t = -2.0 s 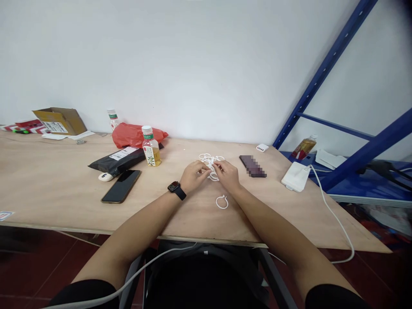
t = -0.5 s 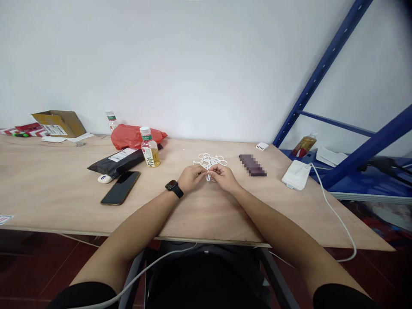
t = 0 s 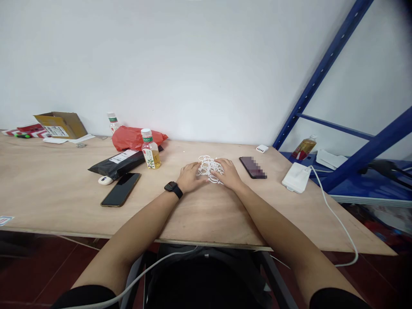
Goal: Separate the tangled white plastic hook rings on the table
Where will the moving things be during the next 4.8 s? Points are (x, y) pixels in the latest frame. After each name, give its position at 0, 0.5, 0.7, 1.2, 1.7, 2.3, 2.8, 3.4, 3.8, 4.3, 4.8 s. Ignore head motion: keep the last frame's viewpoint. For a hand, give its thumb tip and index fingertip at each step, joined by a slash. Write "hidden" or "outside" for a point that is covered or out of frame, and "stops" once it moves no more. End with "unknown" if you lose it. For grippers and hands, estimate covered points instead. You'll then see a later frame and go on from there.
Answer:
pile of white plastic hook rings: (209, 169) (210, 168) (208, 166) (205, 160) stops
white plastic hook ring: hidden hidden hidden hidden hidden (216, 171) (207, 179) (206, 179) (200, 181) (200, 195) (200, 195)
left hand: (209, 180)/(203, 163) (210, 186)/(201, 166) (212, 182)/(204, 163) (207, 170)/(200, 155) (204, 174)/(201, 161) (213, 174)/(213, 173) (206, 176)/(209, 172) (203, 176)/(207, 174) (199, 177)/(205, 178) (202, 181)/(205, 182) (203, 176)/(207, 172)

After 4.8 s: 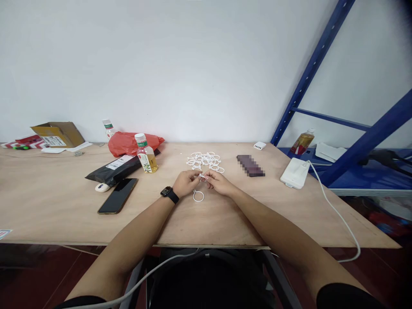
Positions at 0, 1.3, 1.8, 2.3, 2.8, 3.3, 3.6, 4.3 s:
white plastic hook ring: (203, 178) (205, 194) stops
white plastic hook ring: (220, 170) (217, 173) (204, 178) (205, 181) (199, 182) (195, 182) (197, 185) hidden
white plastic hook ring: hidden hidden hidden hidden hidden (214, 167) (214, 167) (203, 175)
left hand: (200, 177)/(204, 173) (203, 188)/(208, 184) (201, 178)/(204, 175) (203, 180)/(207, 175) (197, 178)/(202, 174) (195, 176)/(200, 176) (195, 176)/(201, 179) (202, 174)/(201, 174)
right hand: (203, 176)/(204, 179) (216, 176)/(214, 175) (206, 178)/(203, 177) (205, 178)/(203, 178) (201, 182)/(198, 177) (217, 170)/(214, 166) (215, 172)/(212, 169) (209, 177)/(202, 178)

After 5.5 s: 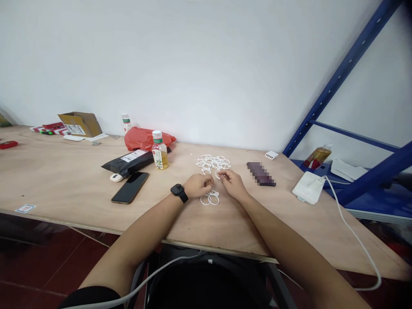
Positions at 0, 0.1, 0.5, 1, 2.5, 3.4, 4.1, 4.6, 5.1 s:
white plastic hook ring: (220, 174) (216, 176) (213, 182) (210, 180) (207, 183) (209, 182) (210, 182) (205, 185) (206, 187)
left hand: (210, 186)/(213, 186) (210, 182)/(212, 183) (211, 179)/(215, 177) (206, 176)/(211, 175) (205, 178)/(212, 178) (210, 178)/(212, 175) (208, 179)/(211, 180) (204, 181)/(210, 183) (210, 179)/(212, 174)
right hand: (221, 176)/(218, 174) (221, 177)/(217, 176) (217, 180)/(213, 180) (215, 179)/(210, 176) (233, 168)/(232, 167) (230, 169)/(229, 168) (230, 170)/(229, 169) (229, 169)/(228, 168) (224, 171)/(221, 169)

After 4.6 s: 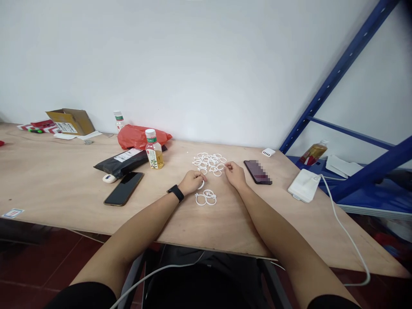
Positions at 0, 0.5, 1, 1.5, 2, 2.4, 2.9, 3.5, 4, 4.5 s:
white plastic hook ring: (217, 173) (217, 172) (209, 179) (209, 179) (208, 187) (207, 188) hidden hidden hidden hidden
white plastic hook ring: hidden hidden hidden hidden (214, 170) (215, 171) (205, 172) (201, 175) (208, 184) (208, 187)
left hand: (200, 180)/(206, 182) (206, 178)/(208, 173) (210, 178)/(208, 183) (209, 178)/(206, 184) (207, 183)/(209, 181) (207, 179)/(208, 179) (204, 172)/(206, 173) (197, 173)/(202, 174) (206, 181)/(209, 181) (206, 176)/(207, 169)
right hand: (225, 167)/(224, 166) (220, 170)/(217, 168) (213, 177)/(208, 176) (213, 175)/(208, 170) (217, 175)/(216, 169) (215, 172)/(216, 168) (207, 179)/(206, 179) (203, 184)/(198, 178) (211, 176)/(208, 171) (208, 175)/(207, 177)

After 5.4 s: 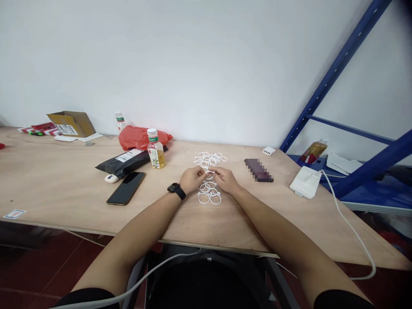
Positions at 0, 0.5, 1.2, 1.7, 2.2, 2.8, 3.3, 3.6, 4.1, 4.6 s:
white plastic hook ring: (209, 175) (213, 180) (213, 185) hidden hidden hidden hidden hidden hidden hidden
white plastic hook ring: hidden hidden (205, 170) (208, 171) (209, 171) (206, 176) (206, 182) (205, 182) hidden hidden
white plastic hook ring: hidden hidden hidden hidden hidden hidden (214, 165) (214, 165) (208, 171) (209, 174)
left hand: (209, 173)/(204, 177) (214, 179)/(211, 183) (205, 175)/(203, 170) (205, 173)/(206, 174) (208, 171)/(209, 165) (203, 173)/(208, 172) (206, 176)/(210, 177) (202, 170)/(204, 172) (206, 174)/(209, 170) (208, 174)/(210, 173)
right hand: (215, 173)/(207, 169) (217, 174)/(209, 174) (211, 172)/(207, 168) (210, 174)/(207, 166) (210, 172)/(209, 171) (216, 165)/(213, 165) (216, 169)/(215, 169) (217, 167)/(215, 167) (211, 172)/(208, 173) (211, 174)/(205, 172)

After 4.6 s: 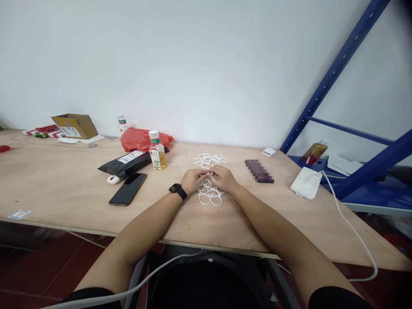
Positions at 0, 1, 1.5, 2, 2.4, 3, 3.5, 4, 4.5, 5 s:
white plastic hook ring: hidden hidden (214, 168) (203, 167) (204, 169) (204, 177) (209, 183) hidden hidden hidden
white plastic hook ring: hidden hidden hidden hidden hidden (223, 160) (226, 164) (209, 175) stops
left hand: (208, 175)/(211, 174) (210, 175)/(212, 174) (208, 175)/(210, 173) (201, 168)/(202, 163) (199, 169)/(203, 166) (203, 174)/(208, 171) (209, 177)/(209, 179) (207, 172)/(210, 168) (208, 174)/(210, 173) (207, 174)/(209, 173)
right hand: (211, 175)/(205, 173) (213, 173)/(210, 175) (218, 172)/(215, 166) (209, 173)/(205, 174) (208, 174)/(205, 176) (223, 166)/(223, 162) (224, 167)/(225, 166) (209, 172)/(210, 177) (210, 174)/(208, 174) (210, 175)/(207, 173)

